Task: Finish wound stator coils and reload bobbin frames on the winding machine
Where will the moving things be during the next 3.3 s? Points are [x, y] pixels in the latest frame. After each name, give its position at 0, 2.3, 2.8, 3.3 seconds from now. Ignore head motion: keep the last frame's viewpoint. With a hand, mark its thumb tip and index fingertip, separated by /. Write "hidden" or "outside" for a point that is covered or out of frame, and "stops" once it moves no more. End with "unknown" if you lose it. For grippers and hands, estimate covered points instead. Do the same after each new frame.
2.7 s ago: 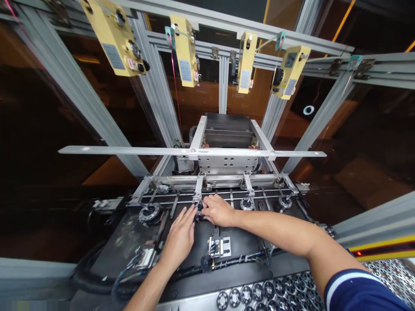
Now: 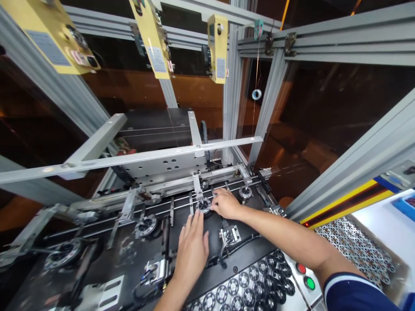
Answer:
left hand: [203, 230]/[203, 213] [239, 209]/[248, 194] stops

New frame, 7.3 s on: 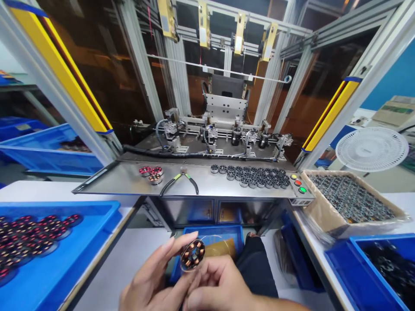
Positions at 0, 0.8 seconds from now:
copper-wound stator coil: [193, 256] [201, 267]
left hand: [189, 268]/[167, 238] [214, 266]/[194, 233]
right hand: outside/[190, 300] [214, 262]/[219, 270]

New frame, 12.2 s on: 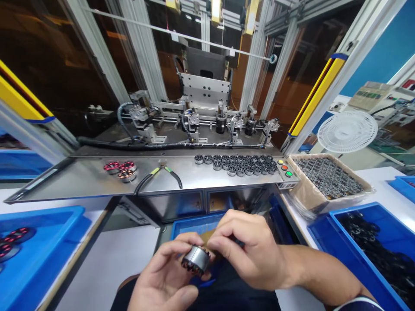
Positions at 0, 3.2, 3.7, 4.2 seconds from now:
copper-wound stator coil: [197, 260] hidden [109, 290] [145, 271]
wire cutters with green-black handles: [161, 170] [160, 169] [195, 301] [205, 292]
right hand: [213, 241]/[211, 253] [163, 170]/[169, 169] [220, 263]/[213, 269] outside/[202, 282]

